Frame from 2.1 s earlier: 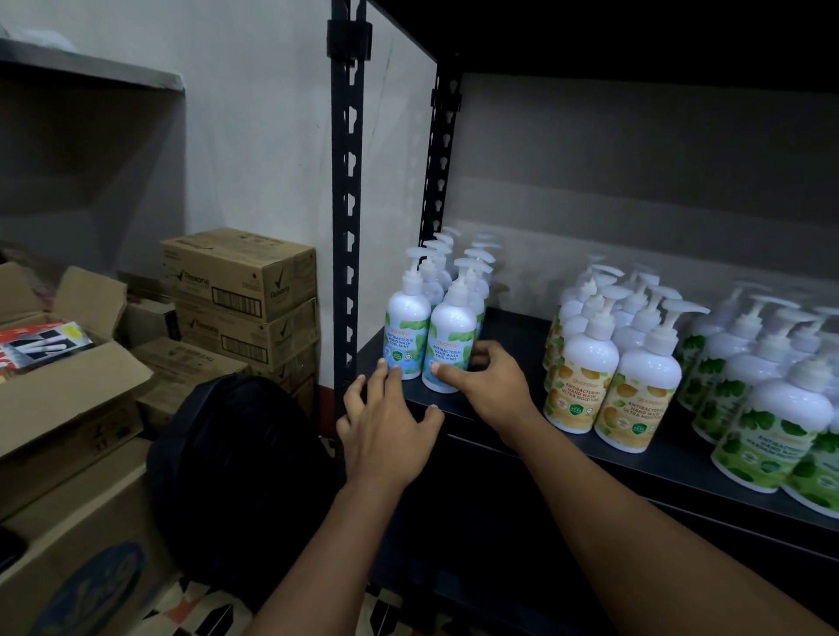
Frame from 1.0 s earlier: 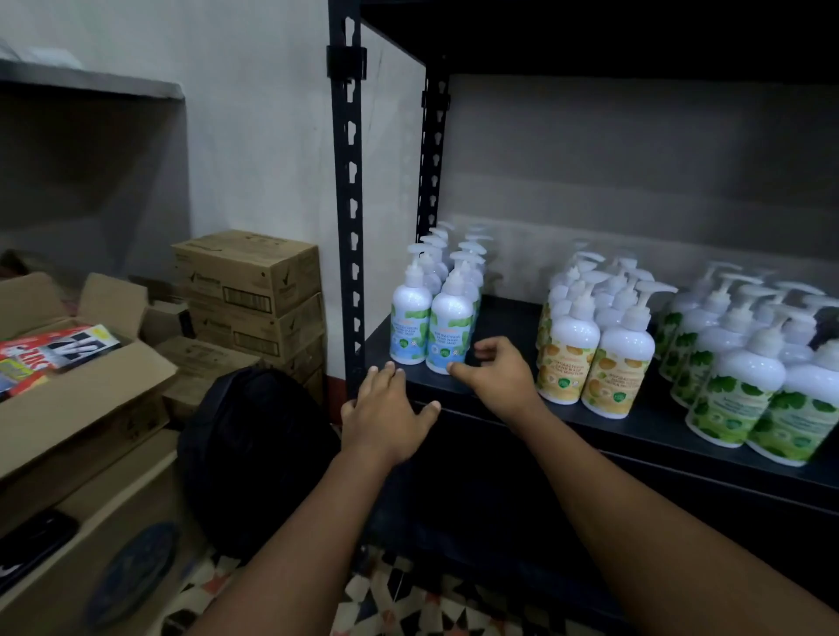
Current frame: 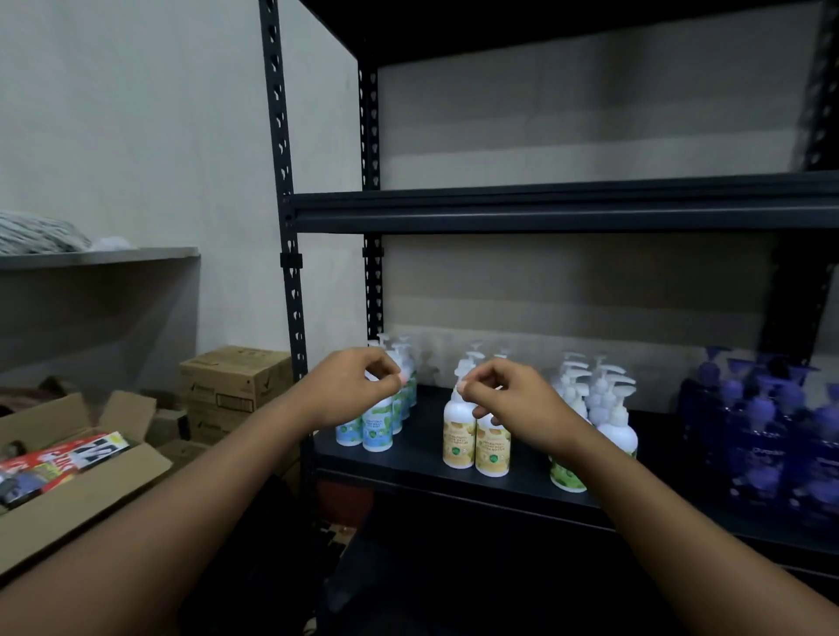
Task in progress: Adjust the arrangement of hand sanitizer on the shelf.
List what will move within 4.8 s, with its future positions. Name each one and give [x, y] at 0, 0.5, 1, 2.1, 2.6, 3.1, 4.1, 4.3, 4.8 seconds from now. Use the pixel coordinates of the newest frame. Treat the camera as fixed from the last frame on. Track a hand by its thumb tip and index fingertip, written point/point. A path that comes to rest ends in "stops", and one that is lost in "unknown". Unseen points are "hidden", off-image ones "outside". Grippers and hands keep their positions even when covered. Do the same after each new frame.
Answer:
left hand: [401, 376]/[400, 378] [361, 344]/[360, 348] [374, 320]/[379, 319] unknown
right hand: [461, 385]/[463, 391] [408, 347]/[415, 350] [417, 315]/[419, 320] [401, 338]/[409, 336] [396, 336]/[413, 337] [401, 324]/[413, 335] [392, 346]/[397, 343] stops

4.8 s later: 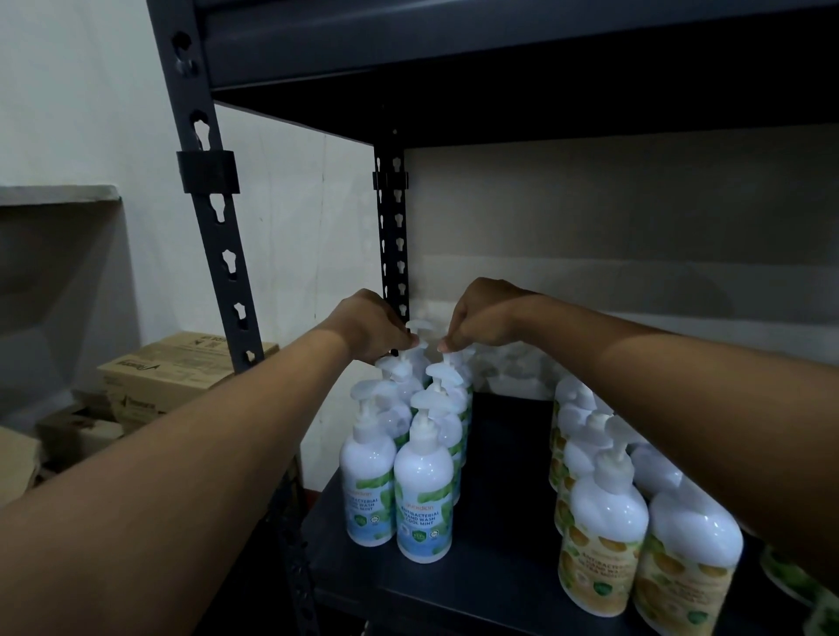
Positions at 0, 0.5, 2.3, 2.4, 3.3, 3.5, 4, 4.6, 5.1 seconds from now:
white pump bottle with blue label: [423, 494] [423, 494] [423, 494] [423, 494] [423, 494] [423, 493] [423, 494] [438, 514] [438, 514]
white pump bottle with blue label: [368, 481] [368, 481] [368, 481] [368, 481] [366, 483] [366, 484] [364, 484] [374, 503] [374, 503]
left hand: [421, 341]/[400, 347] [386, 305]/[387, 316] unknown
right hand: [434, 350]/[452, 342] [471, 268]/[475, 294] [451, 368]/[434, 362] [447, 371]/[435, 366] [426, 402]/[431, 394] [427, 399]/[427, 392] [425, 398]/[427, 388] [505, 299]/[515, 314] outside/[830, 305]

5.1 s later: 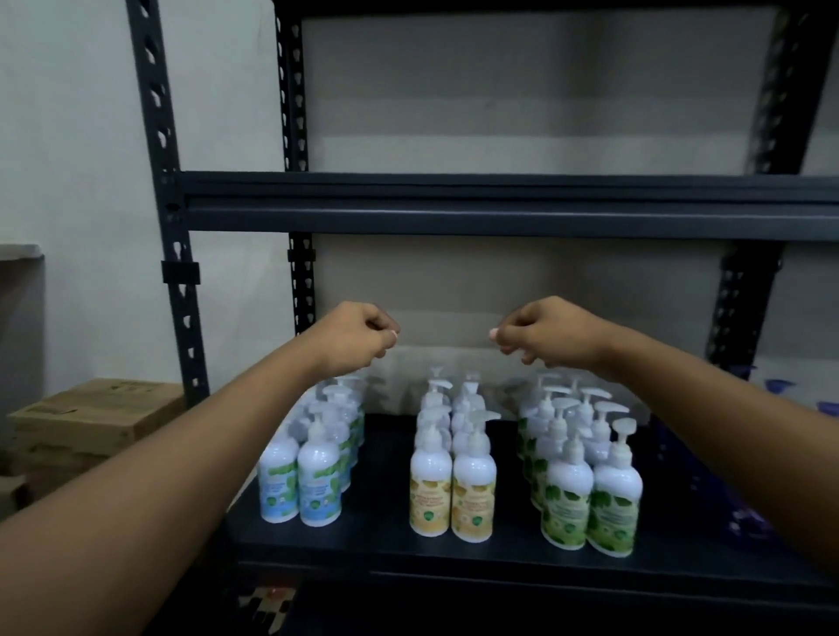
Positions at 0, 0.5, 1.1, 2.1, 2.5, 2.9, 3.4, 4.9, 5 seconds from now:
left hand: [391, 332]/[396, 335] [436, 350]/[426, 354] [441, 367]/[436, 371] [438, 372]/[443, 370] [441, 358]/[436, 349] [431, 368]/[437, 364] [436, 384]/[438, 380] [442, 379]/[436, 380] [432, 375]/[430, 373]
right hand: [491, 326]/[495, 341] [480, 356]/[490, 364] [466, 375]/[481, 374] [486, 367]/[470, 367] [479, 349]/[477, 351] [466, 364]/[479, 371] [465, 390]/[486, 387] [483, 378]/[470, 372] [480, 358]/[479, 358]

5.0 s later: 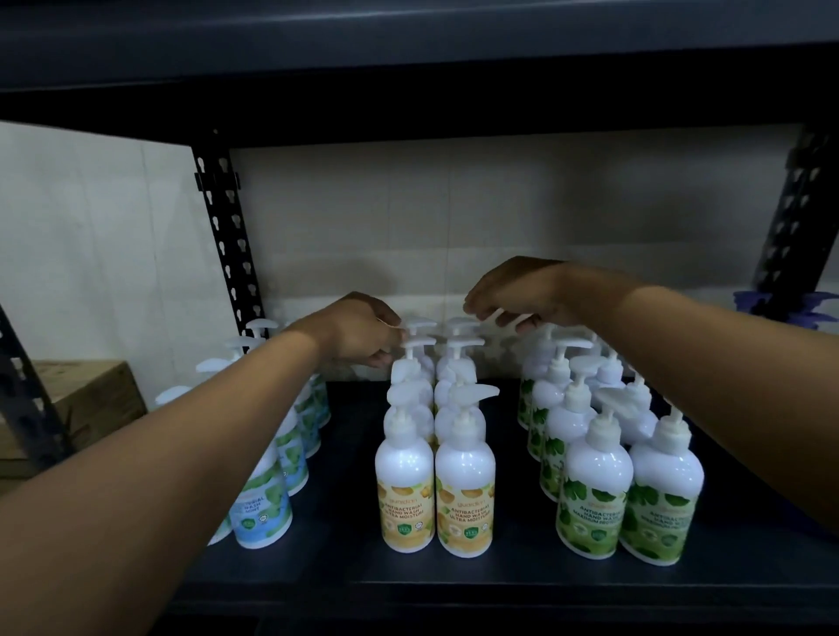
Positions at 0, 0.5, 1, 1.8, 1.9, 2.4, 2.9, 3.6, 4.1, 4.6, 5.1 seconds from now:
left hand: [402, 335]/[400, 332] [376, 376]/[410, 354] [398, 374]/[411, 366] [428, 362]/[412, 366] [432, 361]/[412, 365] [432, 361]/[409, 365] [406, 375]/[395, 367] [400, 404]/[412, 385] [399, 404]/[413, 382] [388, 354]/[395, 355] [446, 308]/[446, 312]
right hand: [467, 309]/[466, 308] [457, 357]/[485, 369] [450, 376]/[479, 380] [473, 374]/[456, 372] [473, 374]/[456, 374] [472, 376]/[457, 373] [479, 359]/[474, 359] [480, 390]/[474, 382] [478, 393]/[480, 392] [515, 349]/[503, 354] [571, 295]/[568, 299]

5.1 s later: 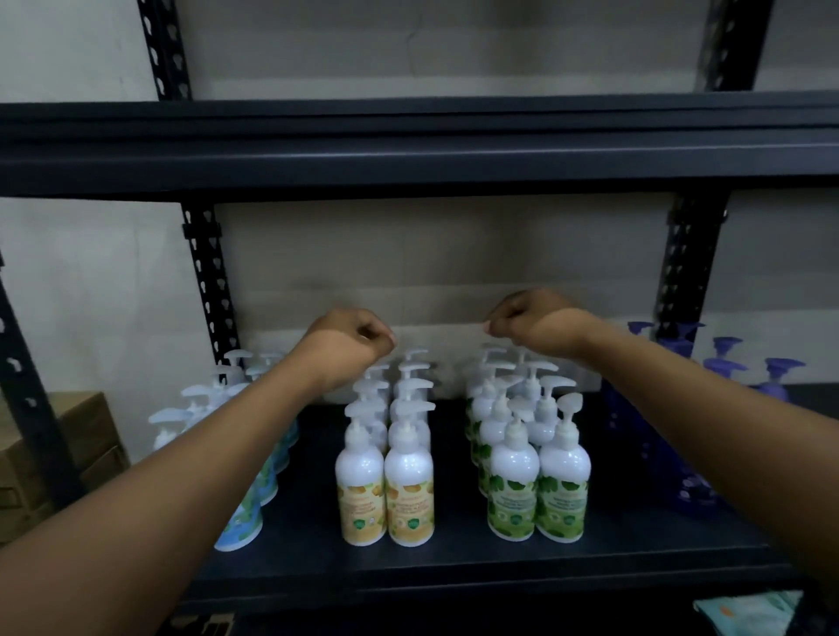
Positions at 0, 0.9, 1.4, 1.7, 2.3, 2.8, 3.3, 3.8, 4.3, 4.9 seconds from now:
left hand: [392, 339]/[392, 342] [494, 344]/[495, 339] [482, 348]/[497, 352] [483, 348]/[495, 352] [483, 347]/[490, 342] [497, 341]/[494, 337] [505, 366]/[501, 362] [503, 365]/[504, 366] [504, 365]/[503, 364] [500, 343]/[498, 349]
right hand: [488, 328]/[487, 330] [532, 340]/[518, 334] [528, 345]/[527, 348] [528, 337]/[536, 349] [531, 345]/[530, 345] [530, 334]/[531, 338] [548, 367]/[536, 362] [558, 361]/[536, 362] [557, 361]/[535, 359] [571, 326]/[557, 325]

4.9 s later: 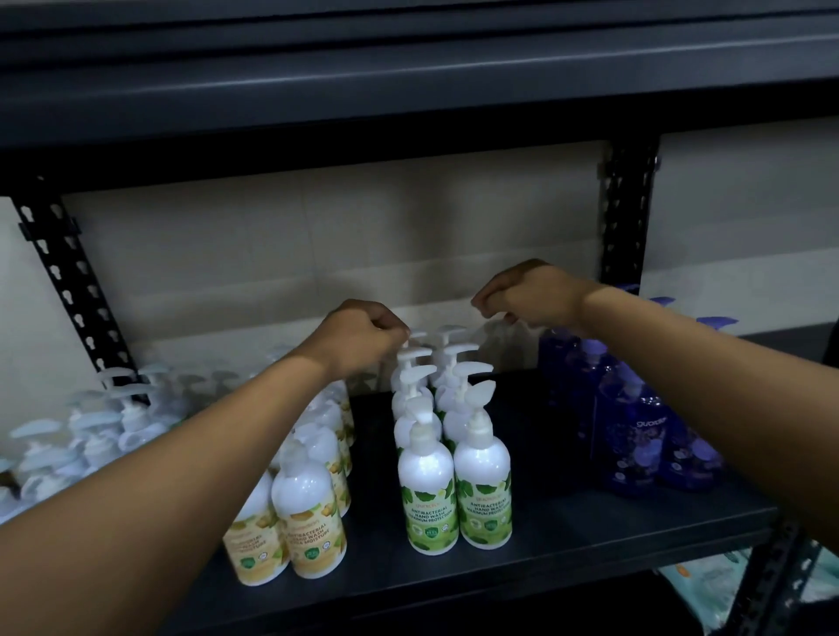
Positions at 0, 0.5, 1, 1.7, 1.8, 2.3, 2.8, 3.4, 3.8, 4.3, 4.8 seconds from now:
left hand: [406, 330]/[406, 337] [427, 370]/[418, 366] [418, 379]/[419, 374] [409, 366]/[416, 362] [406, 381]/[421, 370] [430, 415]/[436, 399] [443, 404]/[433, 393] [446, 404]/[429, 395] [427, 406]/[422, 400] [437, 369]/[424, 354] [576, 275]/[570, 278]
right hand: [483, 303]/[470, 303] [482, 360]/[472, 356] [485, 367]/[468, 361] [486, 354]/[473, 357] [485, 364]/[472, 365] [494, 393]/[476, 382] [487, 399]/[478, 387] [487, 401]/[482, 389] [507, 389]/[495, 383] [512, 375]/[500, 370] [673, 246]/[660, 248]

